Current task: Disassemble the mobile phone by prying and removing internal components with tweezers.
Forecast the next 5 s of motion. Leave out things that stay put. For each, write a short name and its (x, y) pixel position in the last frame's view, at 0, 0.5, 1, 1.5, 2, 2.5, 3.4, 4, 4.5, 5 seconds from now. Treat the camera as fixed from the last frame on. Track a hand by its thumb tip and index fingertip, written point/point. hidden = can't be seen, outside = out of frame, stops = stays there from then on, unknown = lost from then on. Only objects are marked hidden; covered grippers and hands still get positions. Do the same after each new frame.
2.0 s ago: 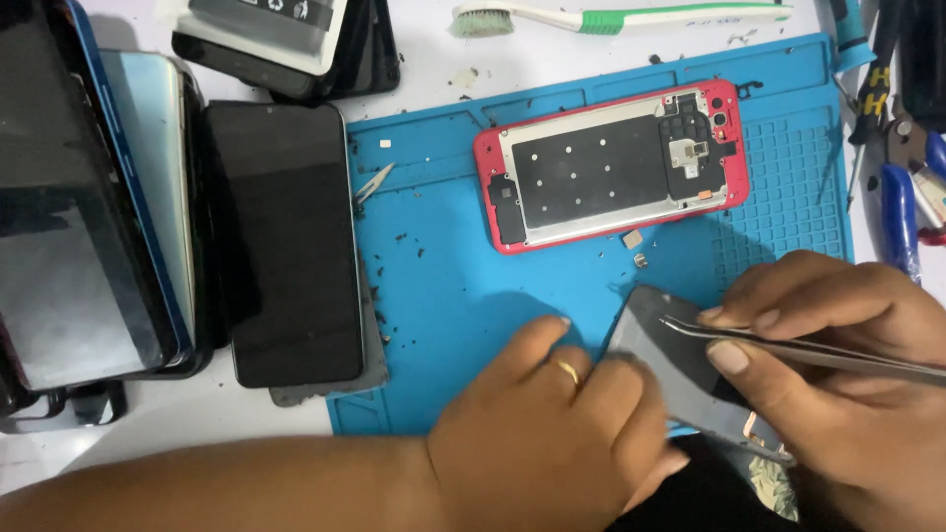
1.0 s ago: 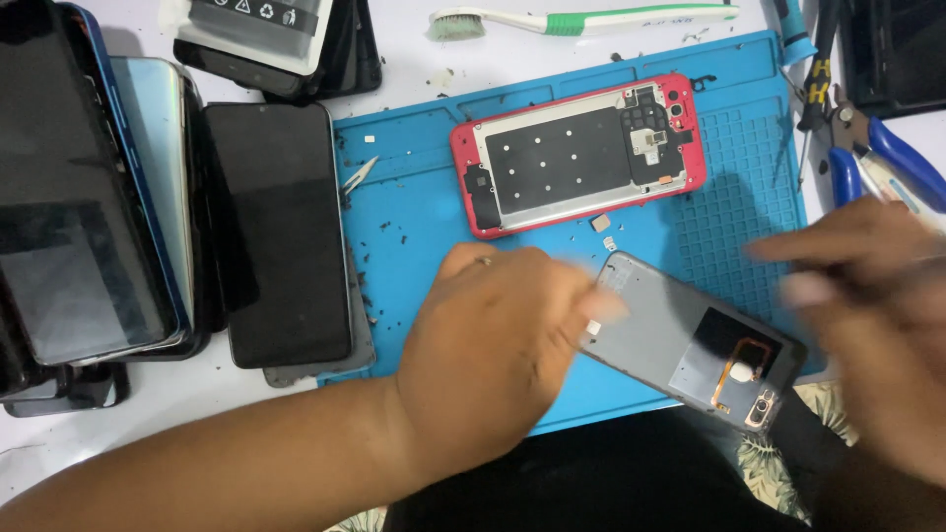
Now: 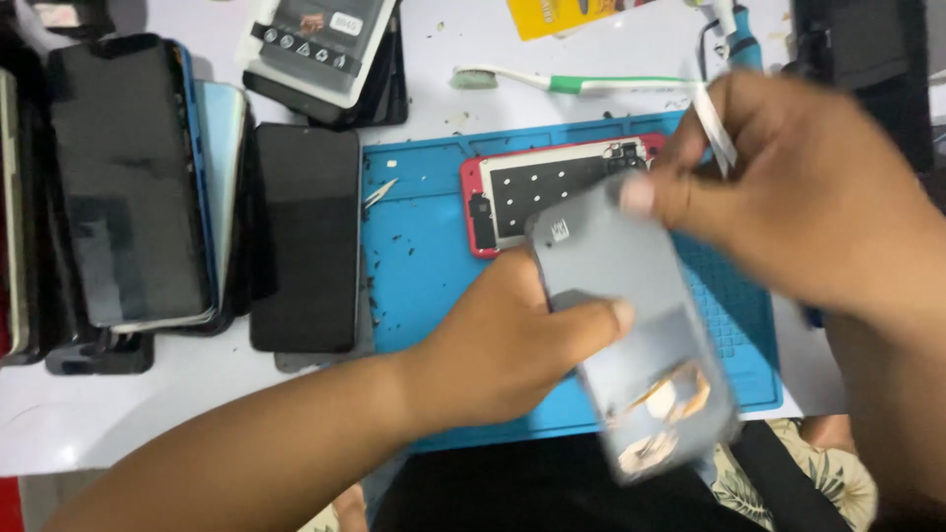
gray phone back cover: (633, 325) (569, 362) (545, 343) (608, 252) (612, 230) (622, 253) (654, 258) (688, 290) (677, 355) (632, 334)
curved metal tweezers: (715, 133) (739, 149) (665, 232) (765, 119) (790, 111) (817, 112) (786, 124) (786, 145) (721, 200) (775, 335)
left hand: (615, 309)/(610, 316) (586, 369)/(586, 368) (591, 365)/(577, 362) (593, 286)/(602, 313) (559, 248)/(593, 252) (568, 279)/(588, 258) (564, 316)/(597, 264) (602, 299)/(617, 276) (639, 418)/(641, 400) (622, 416)/(621, 393)
right hand: (628, 187)/(683, 174) (615, 224)/(696, 215) (598, 300)/(677, 258) (661, 163)/(735, 160) (688, 158)/(760, 147) (713, 145)/(770, 138) (685, 156)/(746, 155) (725, 173)/(775, 180) (671, 242)/(723, 240) (813, 336)/(755, 316)

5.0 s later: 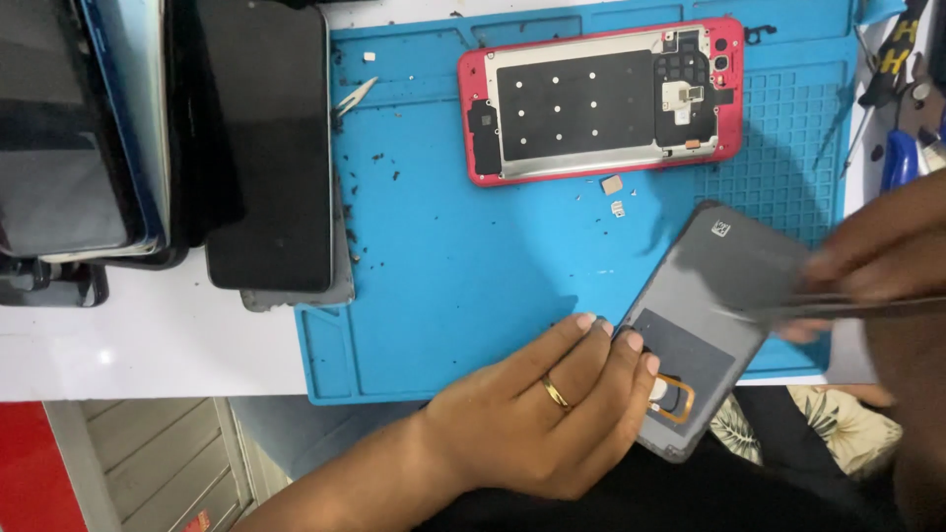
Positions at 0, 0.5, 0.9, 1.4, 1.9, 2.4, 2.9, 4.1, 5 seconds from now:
gray phone back cover: (707, 328) (707, 315) (709, 317) (706, 319) (709, 317) (710, 324) (708, 325) (581, 332) (486, 314)
curved metal tweezers: (857, 309) (797, 347) (798, 342) (787, 347) (794, 350) (825, 317) (794, 337) (873, 346) (737, 303)
left hand: (650, 395)/(653, 367) (655, 378)/(644, 352) (647, 371)/(645, 349) (646, 357)/(637, 352) (662, 364)/(663, 328) (666, 372)/(662, 325) (662, 350)/(658, 321) (474, 339)/(543, 344) (513, 317)/(509, 327)
right hand: (914, 317)/(833, 283) (727, 338)/(759, 339) (728, 329)/(768, 342) (725, 345)/(752, 338) (726, 340)/(750, 350) (785, 314)/(787, 290) (725, 314)/(728, 328) (908, 330)/(872, 321) (781, 313)/(670, 269)

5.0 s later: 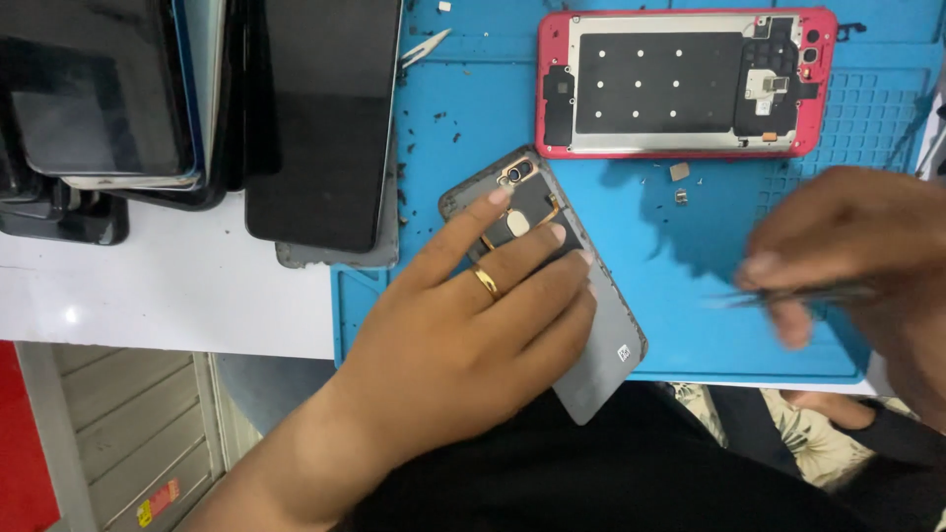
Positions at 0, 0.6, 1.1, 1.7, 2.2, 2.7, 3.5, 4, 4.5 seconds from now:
curved metal tweezers: (820, 293) (754, 258) (755, 265) (741, 243) (747, 259) (786, 318) (748, 269) (778, 273) (755, 252)
left hand: (577, 289)/(574, 299) (579, 273)/(565, 291) (579, 275)/(567, 288) (577, 276)/(564, 290) (577, 270)/(569, 283) (557, 279)/(568, 280) stops
right hand: (878, 304)/(741, 256) (682, 281)/(676, 274) (690, 286)/(678, 283) (666, 278)/(670, 264) (670, 278)/(675, 262) (720, 329)/(690, 294) (589, 216)/(596, 252) (673, 274)/(668, 264) (647, 262)/(660, 259)

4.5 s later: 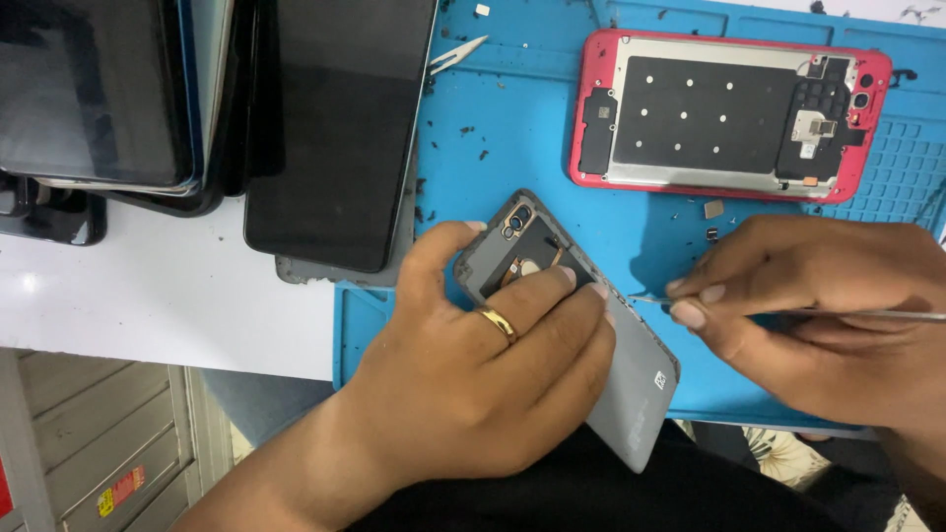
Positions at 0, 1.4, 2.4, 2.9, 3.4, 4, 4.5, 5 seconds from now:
curved metal tweezers: (795, 310) (791, 328) (790, 303) (791, 298) (799, 311) (791, 327) (778, 323) (780, 306)
left hand: (597, 328)/(595, 328) (586, 315)/(584, 331) (589, 314)/(580, 336) (596, 321)/(583, 341) (600, 328)/(586, 344) (605, 334)/(594, 343) (604, 331)/(592, 346) (599, 327)/(586, 346)
right hand: (677, 307)/(690, 304) (687, 329)/(687, 315) (685, 308)/(692, 302) (697, 307)/(700, 292) (685, 313)/(691, 308) (689, 339)/(689, 333) (673, 324)/(676, 319) (672, 316)/(679, 310)

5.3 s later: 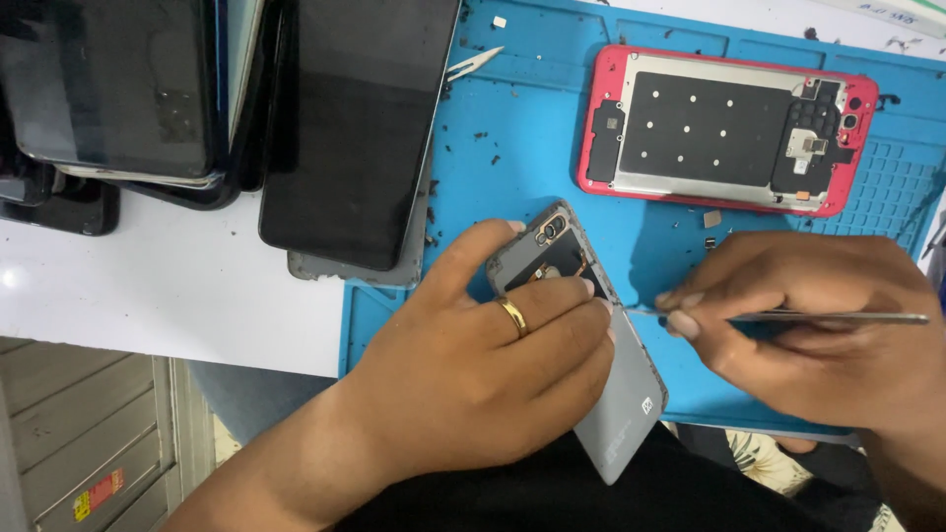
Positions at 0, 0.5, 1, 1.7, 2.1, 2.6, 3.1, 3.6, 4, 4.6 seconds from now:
gray phone back cover: (578, 340) (576, 339) (581, 341) (636, 376) (621, 361) (624, 367) stops
curved metal tweezers: (776, 315) (769, 312) (777, 337) (806, 313) (810, 358) (780, 353) (809, 331) (767, 310) (791, 290) (812, 295)
left hand: (607, 331)/(596, 346) (606, 327)/(592, 346) (607, 327)/(596, 346) (620, 364)/(603, 362) (610, 360)/(603, 355) (609, 358)/(607, 356) (614, 351)/(603, 360) stops
right hand: (675, 325)/(676, 321) (694, 320)/(679, 312) (705, 349)/(680, 340) (736, 318)/(722, 306) (720, 368)/(715, 324) (680, 313)/(666, 302) (720, 340)/(730, 339) (693, 313)/(692, 312) (699, 310)/(708, 307) (710, 319)/(718, 321)

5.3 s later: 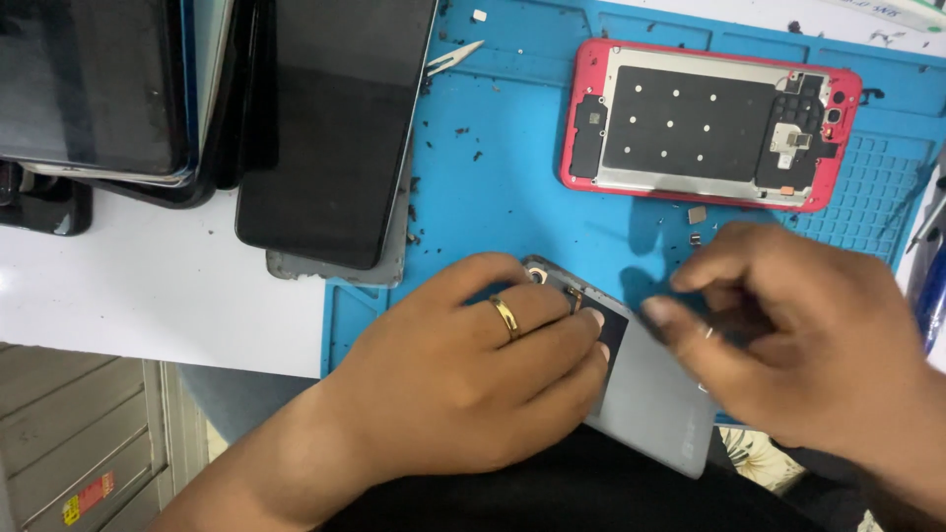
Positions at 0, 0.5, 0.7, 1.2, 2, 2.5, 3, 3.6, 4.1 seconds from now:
curved metal tweezers: (724, 328) (697, 321) (728, 320) (730, 342) (651, 320) (668, 330) (663, 331) (737, 327) (755, 336)
right hand: (663, 308)/(692, 287) (646, 311)/(719, 344) (658, 314)/(730, 372) (676, 322)/(741, 381) (622, 297)/(699, 350) (641, 306)/(712, 360) (638, 306)/(715, 362) (690, 318)/(741, 371) (699, 331)/(777, 375)

